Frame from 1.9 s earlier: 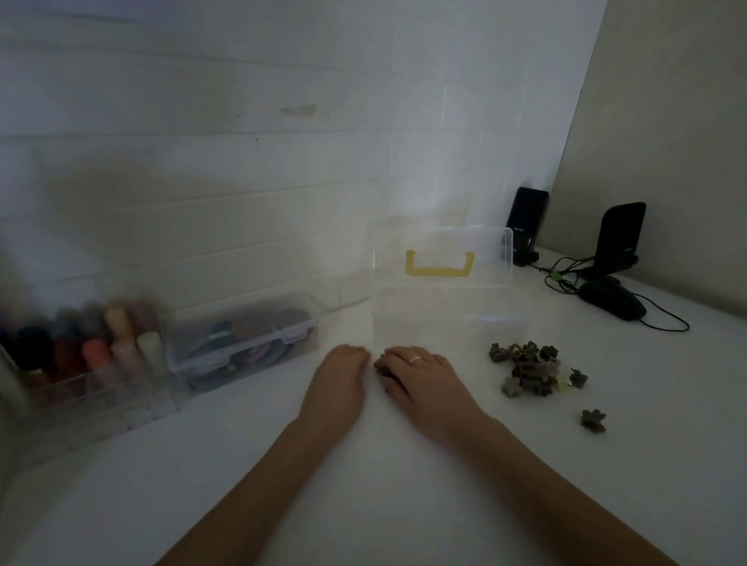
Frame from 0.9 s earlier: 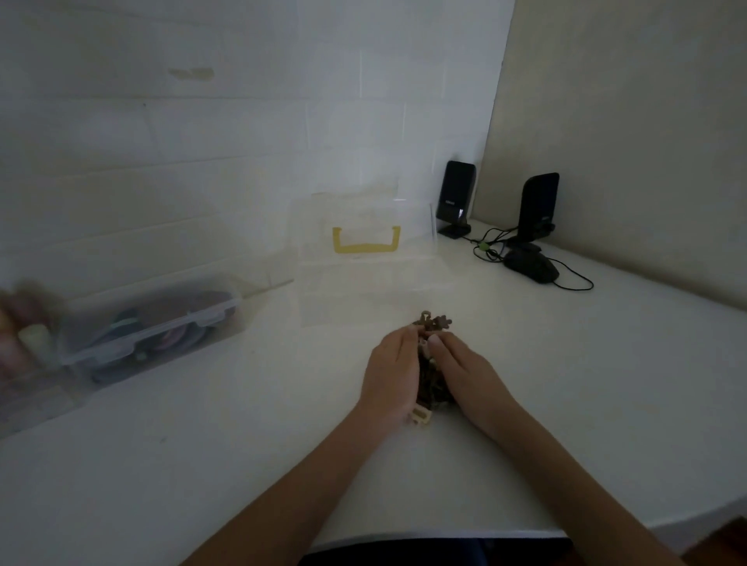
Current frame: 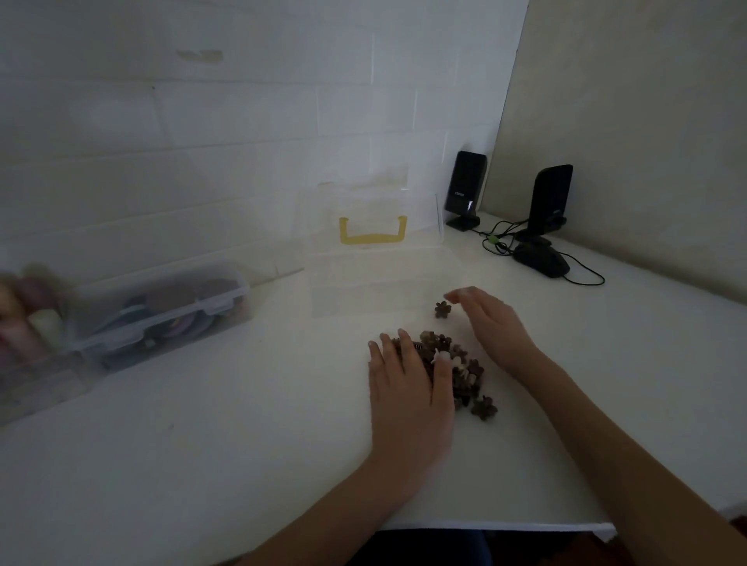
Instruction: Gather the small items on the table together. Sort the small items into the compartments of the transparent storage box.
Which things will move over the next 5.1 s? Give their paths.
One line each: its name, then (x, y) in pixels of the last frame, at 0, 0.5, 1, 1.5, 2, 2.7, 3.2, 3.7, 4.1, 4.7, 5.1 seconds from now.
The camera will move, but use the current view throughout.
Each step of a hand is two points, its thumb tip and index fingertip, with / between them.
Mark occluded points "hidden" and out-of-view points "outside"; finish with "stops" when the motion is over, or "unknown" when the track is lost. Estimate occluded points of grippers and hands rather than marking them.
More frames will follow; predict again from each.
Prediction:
clear compartment box with yellow handle: (378, 263) (378, 263) (378, 263) (380, 262) (337, 280) (342, 271) (341, 276) stops
pile of small hair clips: (449, 369) (457, 386) (437, 397) (378, 380) stops
brown flower hair clip: hidden hidden hidden hidden hidden (399, 350) (367, 339) (278, 342) (277, 349) stops
brown flower hair clip: hidden hidden hidden hidden hidden hidden hidden hidden (397, 345) (401, 351) (308, 326)
left hand: (434, 356)/(418, 338) (420, 346)/(391, 328) (421, 335)/(415, 325) (276, 297)/(282, 298) (266, 267)/(286, 280) (278, 259)/(287, 265) (279, 263)/(289, 271) (274, 262)/(283, 275) (272, 267)/(278, 275) (273, 268)/(277, 276) (277, 266)/(286, 276)
right hand: (461, 290)/(442, 297) (470, 327)/(455, 331) (437, 322)/(418, 328) (377, 293)/(374, 276) (378, 312)/(357, 309) (389, 351)/(376, 336) (352, 348)/(358, 339) (292, 332)/(284, 310) (398, 346)/(387, 322) (379, 355)/(383, 347) (297, 337)/(308, 323)

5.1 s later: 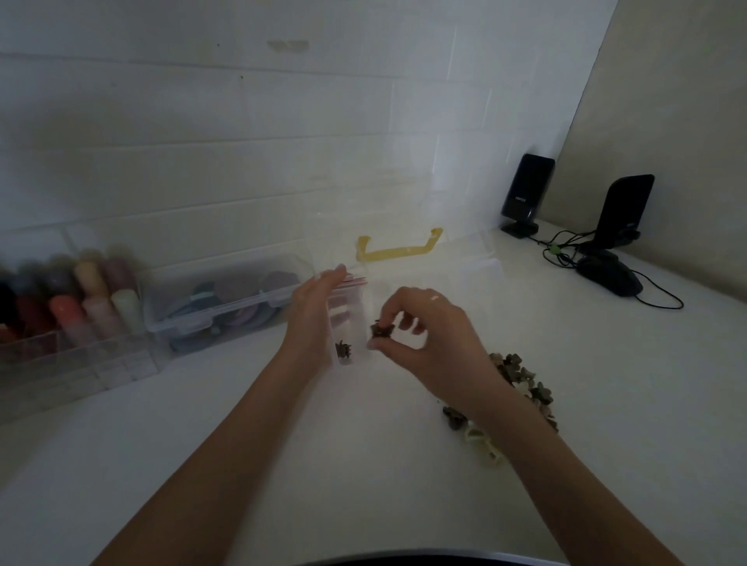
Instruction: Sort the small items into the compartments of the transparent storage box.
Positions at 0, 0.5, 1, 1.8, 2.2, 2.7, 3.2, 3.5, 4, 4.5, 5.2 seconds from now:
brown flower hair clip: (381, 330) (350, 340) stops
small cream hair clip: (440, 383) (440, 383) (439, 380) hidden hidden (373, 346) stops
cream arched hair clip: (474, 433) (474, 433) (474, 433) (474, 433) (462, 430) (441, 394) (376, 342) (373, 346) (373, 346) (375, 346) hidden
gray-brown hair clip: hidden hidden hidden hidden hidden hidden (447, 404) (447, 404) (438, 390) (407, 330) (406, 345)
right hand: (368, 340)/(382, 327) (422, 356)/(409, 354) (435, 382)/(417, 375) (388, 342)/(382, 330) (458, 449)/(440, 408) (443, 398)/(429, 376) (409, 350)/(400, 345) (450, 389)/(431, 367) (441, 391)/(433, 387) (405, 334)/(406, 319) (458, 400)/(445, 365)

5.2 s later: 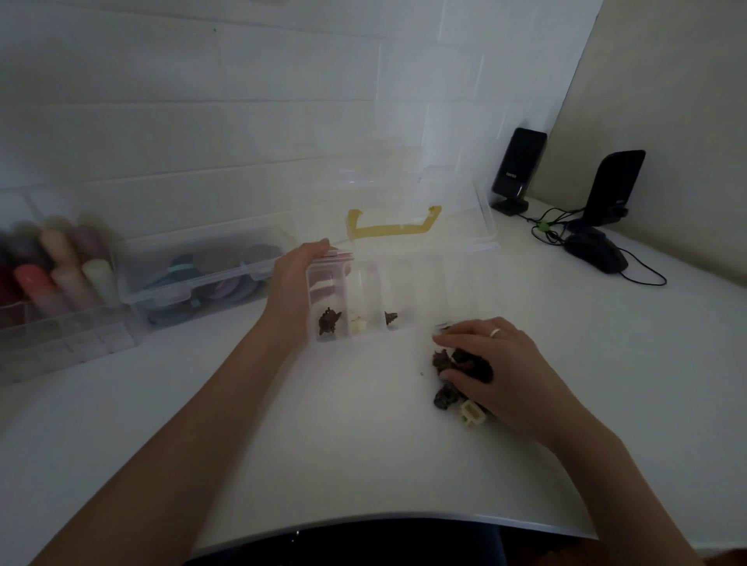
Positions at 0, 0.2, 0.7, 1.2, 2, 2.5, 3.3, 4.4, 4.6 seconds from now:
clear compartment box with yellow handle: (398, 260) (398, 261) (406, 264) (407, 263) (410, 261) (406, 262) (406, 261) (417, 264) (417, 263)
dark brown claw clip: hidden hidden (459, 359) (443, 313) (449, 277) (423, 315) hidden hidden hidden
taupe hair clip: (441, 361) (439, 360) (433, 358) (414, 366) (414, 366) (414, 366) (417, 322) (409, 323) (406, 323)
dark flower hair clip: (446, 397) (446, 397) (446, 397) (446, 397) (446, 397) (446, 397) (446, 397) (432, 386) (422, 339)
left hand: (326, 243)/(338, 249) (327, 243)/(339, 249) (336, 244)/(348, 250) (337, 245)/(347, 254) (334, 244)/(348, 254) (331, 246)/(346, 255) (327, 244)/(342, 253) (340, 247)/(351, 255) (340, 248)/(349, 248)
right hand: (442, 371)/(430, 337) (440, 372)/(435, 359) (439, 364)/(439, 349) (438, 325)/(439, 298) (451, 285)/(459, 276) (442, 309)/(436, 305) (419, 331)/(408, 321) (422, 395)/(408, 386) (423, 348)/(408, 332)

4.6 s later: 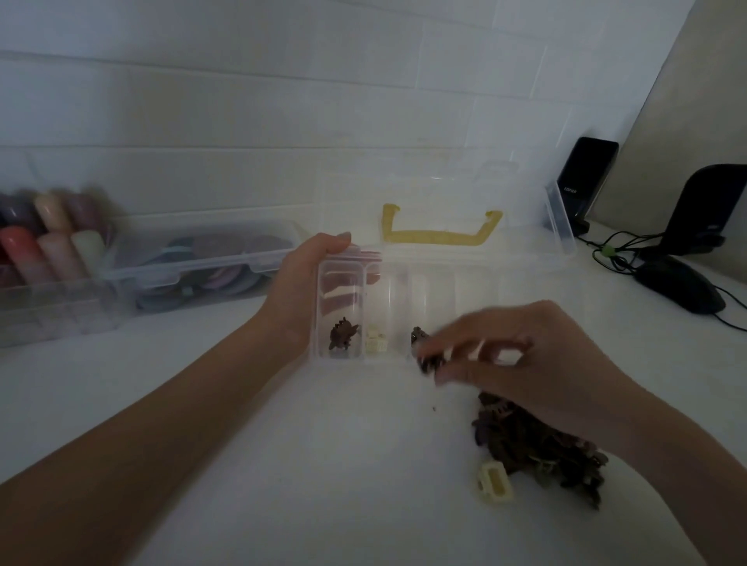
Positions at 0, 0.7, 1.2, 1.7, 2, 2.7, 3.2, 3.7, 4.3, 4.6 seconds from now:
clear compartment box with yellow handle: (442, 268) (428, 266) (424, 265) (423, 264) (424, 264) (407, 260) (402, 252) (396, 250) (402, 248) (410, 255)
brown flower hair clip: (340, 338) (326, 335) (325, 334) (326, 333) (325, 333) (312, 328) (310, 325) (313, 328) (309, 336) (321, 334)
brown flower hair clip: (345, 328) (332, 324) (331, 323) (332, 323) (331, 323) (318, 318) (316, 315) (318, 320) stops
small cream hair clip: (376, 342) (361, 340) (360, 339) (360, 338) (360, 338) (346, 333) stops
gray-brown hair clip: (418, 336) (403, 338) (401, 335) (401, 334) (402, 334) (387, 330) (385, 323) hidden hidden hidden
taupe hair clip: (422, 341) (411, 340) (408, 338) (409, 338) (409, 338) (394, 332) (391, 325) (396, 322) (393, 334) (392, 329)
dark flower hair clip: (431, 359) (451, 340) (449, 338) (449, 338) (448, 338) (433, 331) (430, 323) (434, 317) (434, 331) (447, 324)
dark rectangular hair clip: hidden hidden (494, 388) (467, 326) (475, 315) (469, 330) (464, 322) (465, 316) (470, 331) (467, 324)
reddish-brown claw clip: hidden hidden hidden hidden hidden (492, 374) (490, 366) (497, 362) (474, 304) hidden
left hand: (350, 241)/(362, 244) (335, 235)/(351, 248) (334, 236)/(350, 248) (335, 235)/(346, 248) (336, 236)/(345, 248) (320, 234)/(333, 245) (313, 228)/(329, 235) (309, 233)/(348, 238) (321, 235)/(352, 236) (327, 233)/(349, 232)
right hand: (433, 372)/(413, 348) (458, 340)/(443, 335) (484, 379)/(457, 356) (470, 351)/(488, 339) (462, 340)/(480, 304) (483, 322)/(487, 310) (471, 364)/(458, 335) (468, 375)/(471, 346) (483, 310)/(463, 269) (492, 304)/(489, 301)

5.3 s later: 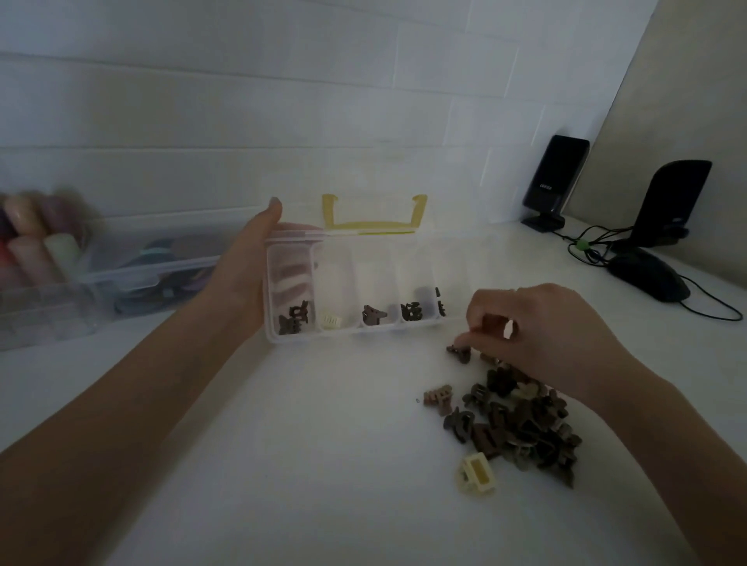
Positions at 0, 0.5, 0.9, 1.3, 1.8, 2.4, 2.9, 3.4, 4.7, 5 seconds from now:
clear compartment box with yellow handle: (378, 245) (380, 250) (414, 262) (399, 256) (398, 255) (414, 260) stops
brown flower hair clip: (289, 324) (285, 318) (310, 331) (298, 325) (298, 326) (313, 331) stops
brown flower hair clip: (299, 313) (294, 305) (322, 317) (308, 312) (308, 313) (323, 317) stops
small cream hair clip: (329, 322) (322, 319) (350, 333) (337, 326) (337, 327) (352, 330) (353, 330) (352, 330) hidden hidden
dark flower hair clip: (411, 310) (402, 313) (435, 335) (421, 323) (421, 321) (440, 323) stops
dark rectangular hair clip: (440, 302) (445, 307) (449, 310) (453, 314) (452, 313) hidden hidden (467, 318) stops
small brown claw clip: (459, 352) (440, 312) (395, 329) (379, 323) (380, 323) hidden hidden hidden hidden hidden
tan claw clip: (438, 398) (438, 398) (438, 398) (436, 397) (432, 399) (394, 320) stops
dark arched hair clip: (458, 425) (458, 425) (458, 425) (458, 425) (458, 425) (458, 425) (458, 425) (455, 403) (363, 329) (361, 330)
left hand: (285, 200)/(315, 228) (286, 213)/(313, 235) (319, 227)/(348, 243) (302, 223)/(333, 238) (302, 227)/(325, 235) (320, 235)/(343, 245) (316, 234)/(341, 244) stops
right hand: (453, 338)/(473, 334) (434, 325)/(429, 306) (403, 332)/(400, 327) (427, 386)/(414, 372) (414, 407)/(404, 390) (404, 314)/(406, 303) (426, 348)/(437, 357) (413, 418)/(439, 405) (465, 381)/(445, 343) (558, 504)/(563, 320)

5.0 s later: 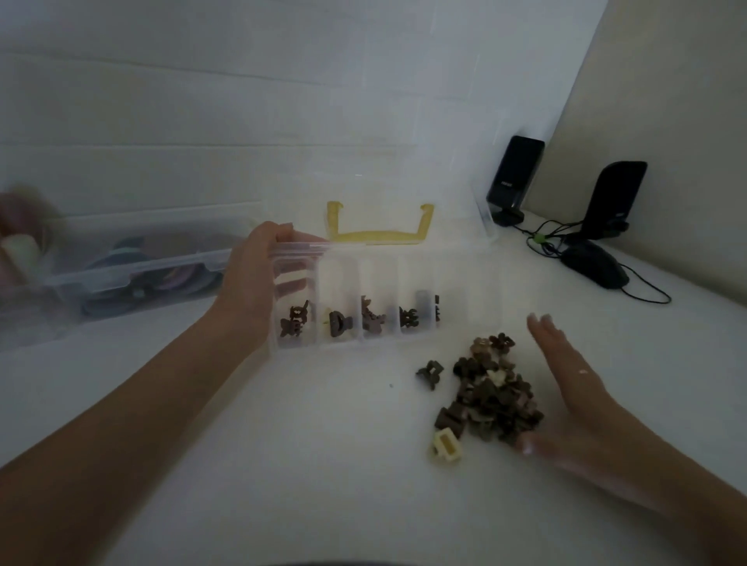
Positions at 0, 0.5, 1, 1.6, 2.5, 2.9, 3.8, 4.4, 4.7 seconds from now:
clear compartment box with yellow handle: (384, 256) (359, 249) (361, 249) (365, 250) stops
pile of small hair clips: (493, 392) (457, 409) (439, 365) (444, 369) stops
brown flower hair clip: (291, 327) (277, 325) stops
brown flower hair clip: (299, 313) (284, 311) stops
dark flower hair clip: (409, 316) (393, 307) (391, 308) (390, 309) (391, 309) (392, 307) (391, 313) stops
dark rectangular hair clip: (438, 308) (419, 295) (418, 298) (418, 299) (419, 299) (420, 300) hidden hidden hidden
tan claw clip: (368, 309) (356, 304) (352, 302) stops
dark arched hair clip: (338, 323) (327, 316) (324, 315) stops
cream rectangular hair clip: (447, 445) (437, 455) (430, 391) stops
brown rectangular hair clip: hidden hidden hidden (445, 347) (447, 313) (437, 286) (426, 309) stops
dark rectangular hair clip: hidden hidden hidden hidden hidden hidden hidden (459, 399) (449, 347)
left hand: (291, 229)/(314, 239) (272, 230)/(286, 232) (269, 230)/(284, 232) (268, 230)/(289, 231) (271, 231)/(294, 235) (269, 231)/(297, 236) (290, 237)/(295, 230) (275, 232)/(301, 235) (279, 236)/(300, 235)
right hand: (515, 466)/(520, 308) (437, 512)/(437, 332) (425, 380)/(425, 324) (444, 374)/(438, 335) (453, 331)/(446, 303) (441, 294)/(433, 271) (455, 285)/(461, 260) (455, 427)/(447, 378) (438, 365)/(440, 346)

